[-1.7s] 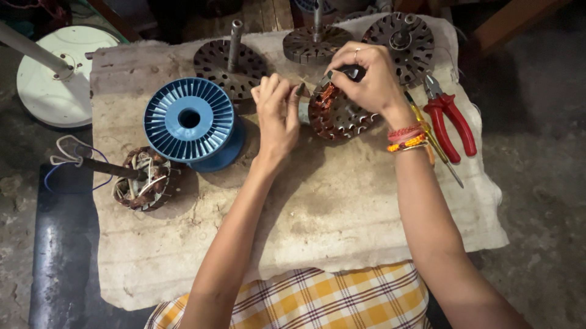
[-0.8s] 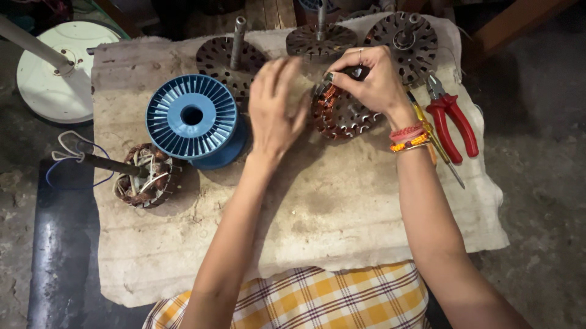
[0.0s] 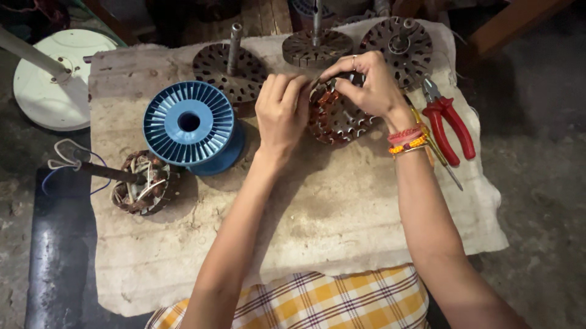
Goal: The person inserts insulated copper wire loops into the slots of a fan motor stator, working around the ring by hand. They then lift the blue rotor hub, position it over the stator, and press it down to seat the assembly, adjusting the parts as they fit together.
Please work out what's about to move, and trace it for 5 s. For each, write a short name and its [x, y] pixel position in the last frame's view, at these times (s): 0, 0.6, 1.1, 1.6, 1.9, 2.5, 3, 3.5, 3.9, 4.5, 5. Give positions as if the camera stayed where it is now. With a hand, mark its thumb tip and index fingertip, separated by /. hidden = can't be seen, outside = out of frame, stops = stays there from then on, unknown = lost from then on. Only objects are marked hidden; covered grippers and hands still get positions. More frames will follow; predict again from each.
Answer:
thin copper wire strand: [314, 84] [300, 88] [300, 89] [309, 88] [310, 96] [302, 90] [296, 90] [284, 94] [323, 89] [318, 93] [304, 88]
left hand: [306, 85]/[304, 79] [277, 88]/[279, 86] [262, 81]/[265, 75] [281, 94]/[289, 68] [302, 105]/[307, 93] [286, 89]/[287, 88] [266, 87]/[268, 90] [244, 92]/[247, 91] [313, 109]/[311, 86] [307, 101]/[318, 83] [287, 89]/[274, 58]
right hand: [340, 84]/[324, 75] [344, 83]/[327, 76] [345, 81]/[328, 77] [325, 97]/[326, 80] [325, 100]/[326, 81] [321, 104]/[322, 82] [326, 102]/[324, 78] stops

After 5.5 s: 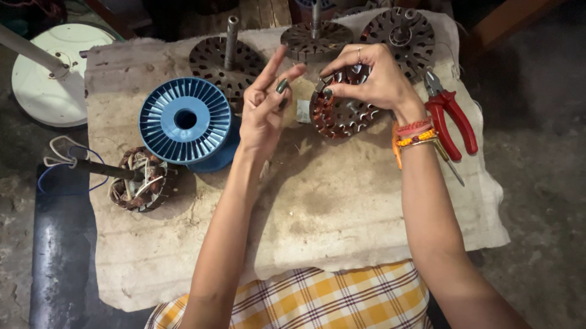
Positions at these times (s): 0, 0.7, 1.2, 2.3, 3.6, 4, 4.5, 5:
thin copper wire strand: [305, 85] [302, 81] [314, 88] [295, 79] [324, 86] [319, 82] [307, 82] [313, 85]
left hand: [287, 93]/[279, 48] [278, 82]/[250, 63] [301, 100]/[303, 86] [259, 79]/[262, 70] [322, 103]/[324, 91] [313, 103]/[308, 58] [289, 88]/[280, 76] [306, 93]/[307, 99]
right hand: [330, 94]/[325, 73] [332, 81]/[325, 74] [334, 80]/[325, 73] [334, 84]/[327, 71] stops

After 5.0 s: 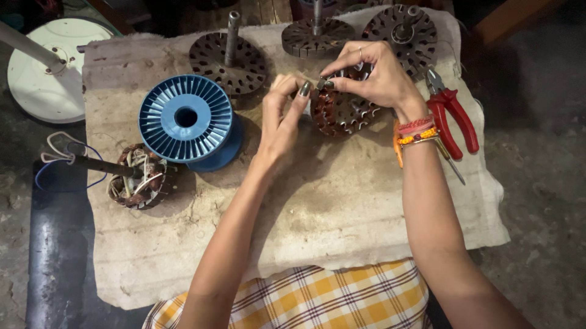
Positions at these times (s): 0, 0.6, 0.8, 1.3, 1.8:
thin copper wire strand: [313, 83] [311, 82] [308, 79] [294, 83] [303, 77]
left hand: [306, 91]/[307, 97] [302, 87]/[301, 70] [292, 83]/[290, 74] [262, 77]/[266, 78] [294, 91]/[265, 60]
right hand: [333, 86]/[326, 73] [334, 90]/[321, 83] [326, 99]/[320, 86] [325, 96]/[320, 84] [330, 90]/[324, 79]

